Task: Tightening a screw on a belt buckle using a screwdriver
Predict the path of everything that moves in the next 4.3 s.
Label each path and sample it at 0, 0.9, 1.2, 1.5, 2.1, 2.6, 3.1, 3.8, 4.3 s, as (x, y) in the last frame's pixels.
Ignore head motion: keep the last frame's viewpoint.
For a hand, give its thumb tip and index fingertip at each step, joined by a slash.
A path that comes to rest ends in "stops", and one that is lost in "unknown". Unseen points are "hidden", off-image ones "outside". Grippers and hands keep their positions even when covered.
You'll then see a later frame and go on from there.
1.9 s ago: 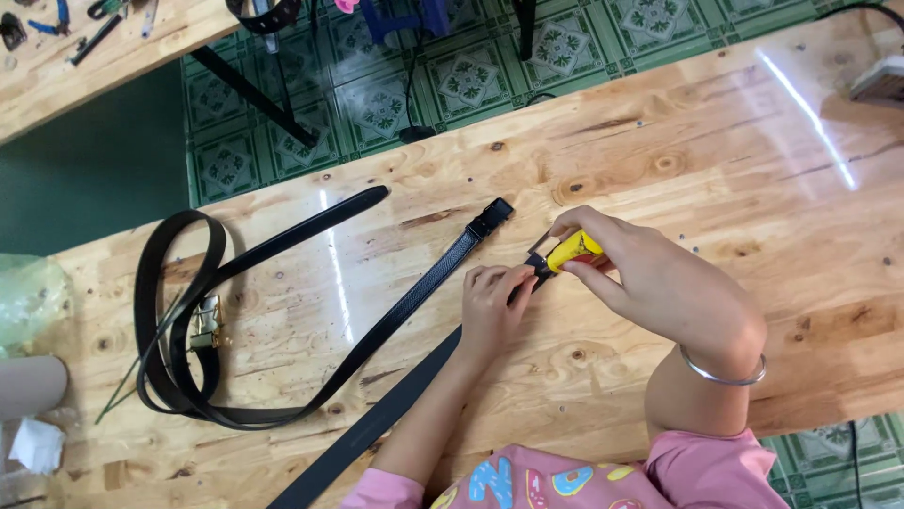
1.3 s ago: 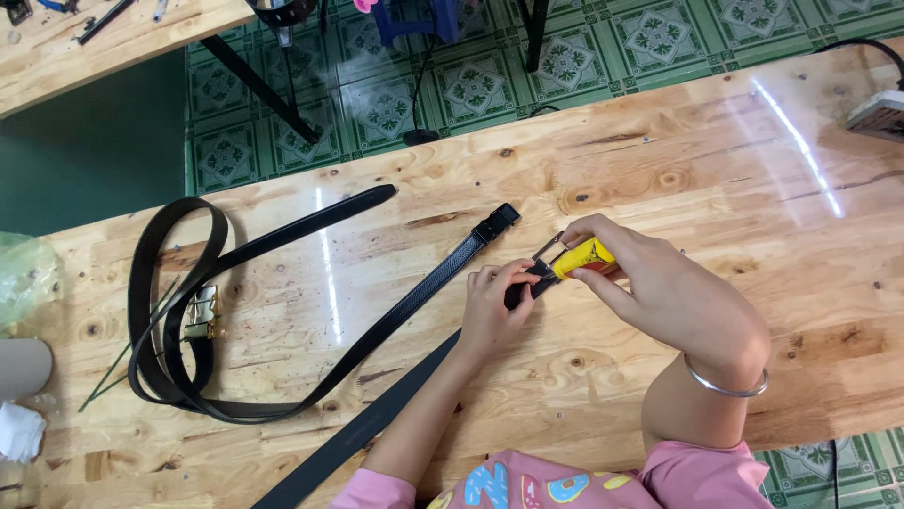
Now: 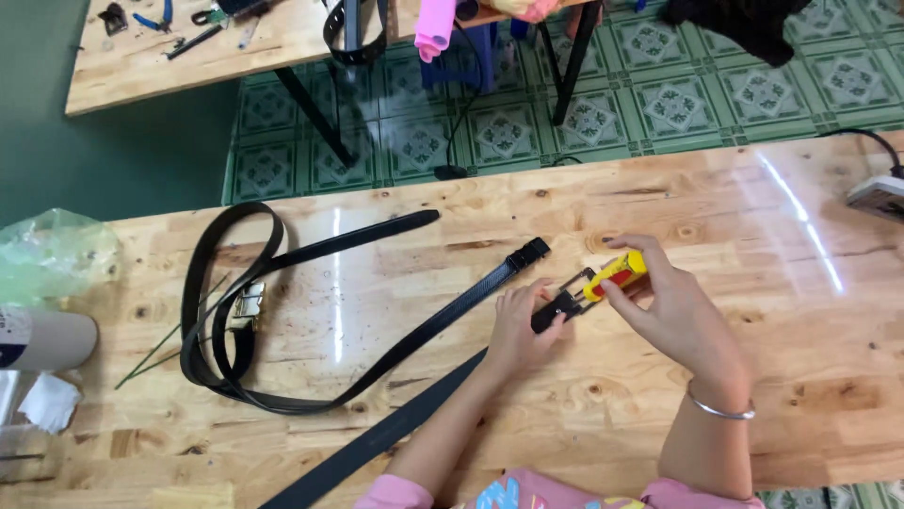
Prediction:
yellow and red screwdriver: (612, 277) (642, 304) (648, 303) (649, 310) (663, 318) (661, 324) (645, 314) (645, 313) (658, 314)
right hand: (607, 288)/(610, 246) (621, 297)/(640, 278) (615, 301)/(659, 273) (623, 308)/(653, 282) (638, 311)/(668, 289) (635, 318)/(657, 296) (621, 308)/(637, 295) (614, 308)/(631, 301) (623, 307)/(646, 298)

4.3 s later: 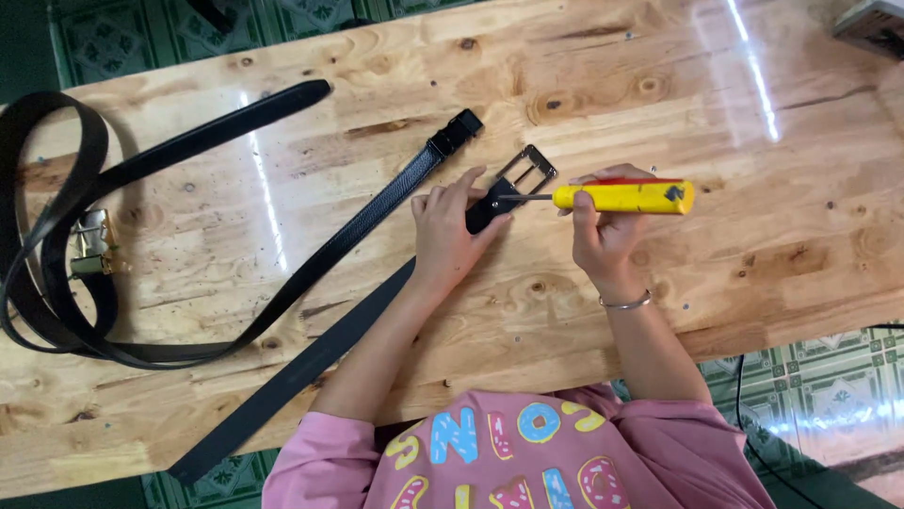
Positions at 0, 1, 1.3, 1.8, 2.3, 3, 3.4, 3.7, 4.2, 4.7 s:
yellow and red screwdriver: (613, 197) (595, 202) (583, 214) (535, 166) (512, 171) (527, 142) (533, 148) (530, 162) (552, 196) (552, 185)
left hand: (511, 220)/(484, 168) (511, 220)/(483, 165) (511, 221)/(489, 169) (508, 222)/(481, 166) (508, 223)/(479, 164) (507, 209)/(495, 193) (498, 203)/(498, 191) (511, 209)/(503, 183) (503, 206)/(508, 198) (510, 212)/(505, 189)
right hand: (570, 192)/(599, 178) (556, 199)/(586, 179) (530, 198)/(685, 176) (539, 167)/(531, 107) (525, 184)/(501, 104) (515, 149)/(516, 77) (550, 164)/(528, 115) (505, 173)/(529, 130) (551, 208)/(516, 166) (533, 204)/(575, 181)

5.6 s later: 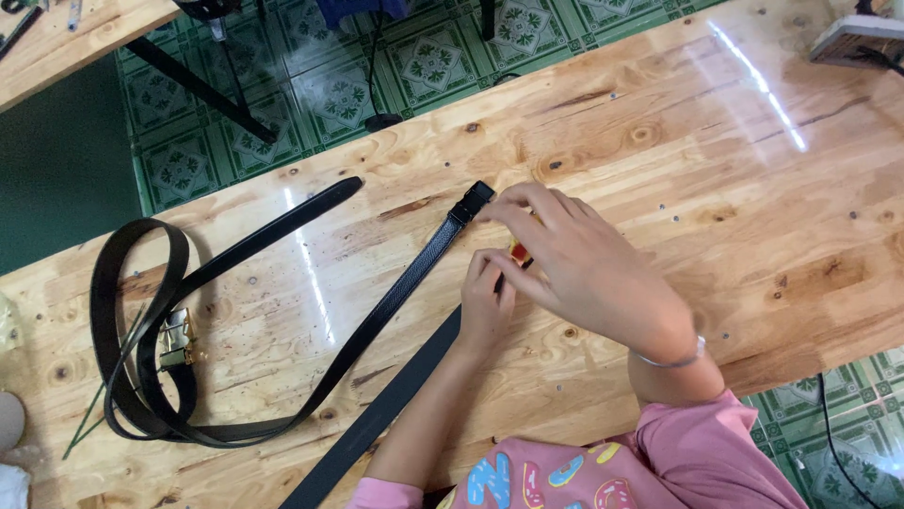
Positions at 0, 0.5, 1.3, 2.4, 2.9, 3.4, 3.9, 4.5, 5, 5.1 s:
yellow and red screwdriver: (523, 250) (537, 236) (536, 229) (527, 239) (537, 243) (535, 245) (530, 250) (533, 249) (526, 251) (531, 243)
left hand: (510, 269)/(516, 264) (516, 265)/(515, 254) (530, 264)/(520, 248) (515, 264)/(515, 256) (515, 268)/(516, 255) (518, 263)/(524, 253) (517, 265)/(520, 252) (518, 266)/(519, 255) (515, 266)/(514, 252) (515, 262)/(517, 241)
right hand: (487, 260)/(486, 217) (517, 261)/(539, 224) (528, 249)/(531, 221) (538, 270)/(506, 221) (516, 267)/(521, 235) (550, 255)/(518, 241) (553, 266)/(503, 223) (532, 266)/(515, 244) (542, 282)/(504, 236) (525, 266)/(520, 235)

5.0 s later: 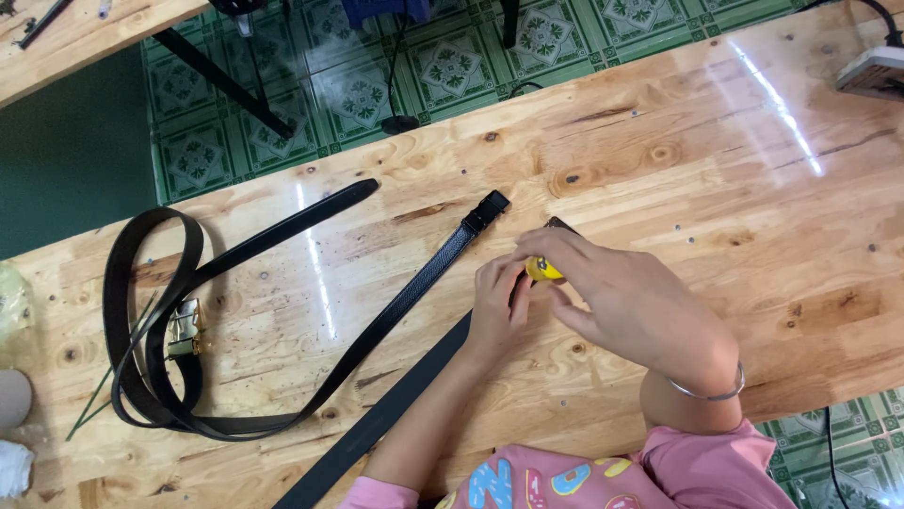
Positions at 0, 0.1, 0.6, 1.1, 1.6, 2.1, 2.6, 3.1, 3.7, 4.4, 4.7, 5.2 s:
yellow and red screwdriver: (544, 269) (550, 261) (551, 264) (548, 276) (568, 274) (567, 268) (550, 281) (552, 269) (552, 276) (541, 263) (543, 254) (536, 267)
left hand: (528, 280)/(528, 265) (529, 276)/(532, 255) (537, 280)/(532, 267) (526, 284)/(534, 266) (534, 282)/(541, 263) (540, 281)/(538, 265) (529, 280)/(533, 270) (532, 279)/(531, 267) (532, 282)/(532, 267) (528, 278)/(533, 269) (525, 277)/(526, 285) (527, 280)/(537, 278)
right hand: (559, 301)/(522, 252) (542, 285)/(539, 253) (552, 290)/(541, 258) (551, 298)/(517, 253) (548, 291)/(543, 226) (584, 287)/(563, 246) (563, 293)/(518, 268) (554, 288)/(536, 258) (536, 299)/(533, 270) (557, 285)/(526, 236) (532, 287)/(510, 251) (541, 293)/(505, 262)

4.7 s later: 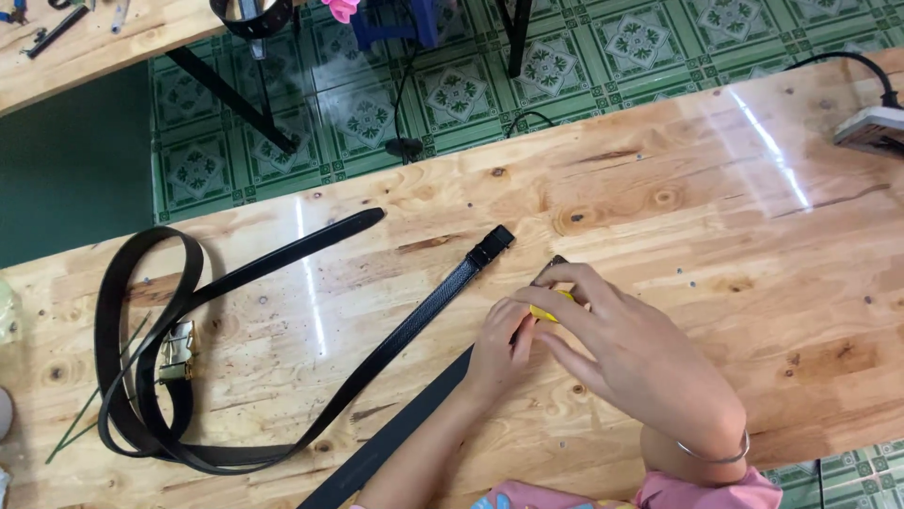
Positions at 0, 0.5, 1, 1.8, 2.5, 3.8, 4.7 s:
yellow and red screwdriver: (551, 307) (543, 319) (546, 318) (559, 324) (551, 322) stops
left hand: (528, 318)/(529, 326) (529, 322)/(539, 320) (530, 320)/(531, 306) (532, 324)/(539, 306) (533, 321)/(535, 307) stops
right hand: (540, 340)/(518, 301) (549, 346)/(513, 312) (549, 348)/(529, 299) (549, 347)/(564, 318) (571, 341)/(532, 307) (569, 352)/(533, 300) (544, 344)/(541, 302)

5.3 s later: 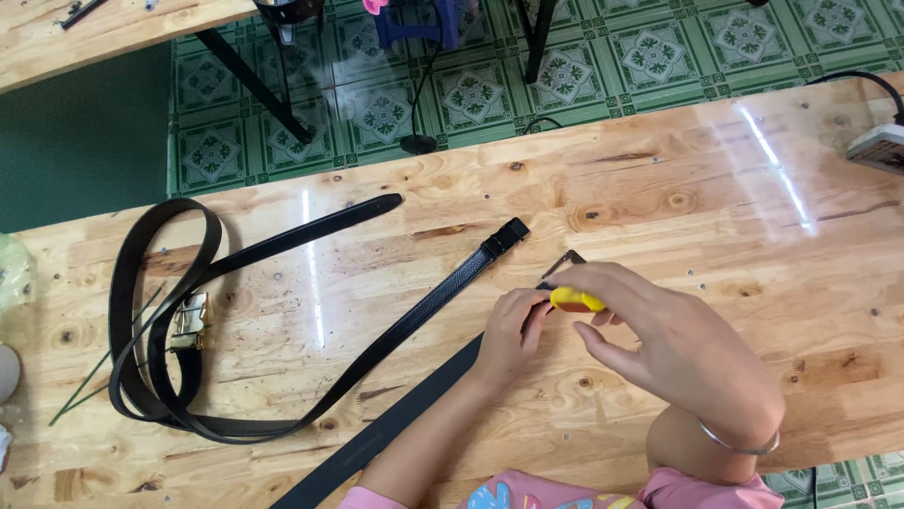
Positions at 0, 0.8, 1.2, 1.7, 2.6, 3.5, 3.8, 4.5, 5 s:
right hand: (584, 331)/(556, 280) (587, 321)/(547, 285) (554, 332)/(546, 285) (579, 311)/(557, 266) (591, 322)/(550, 291) (570, 323)/(557, 277) (567, 339)/(543, 289) (595, 326)/(562, 292) (577, 333)/(566, 303)

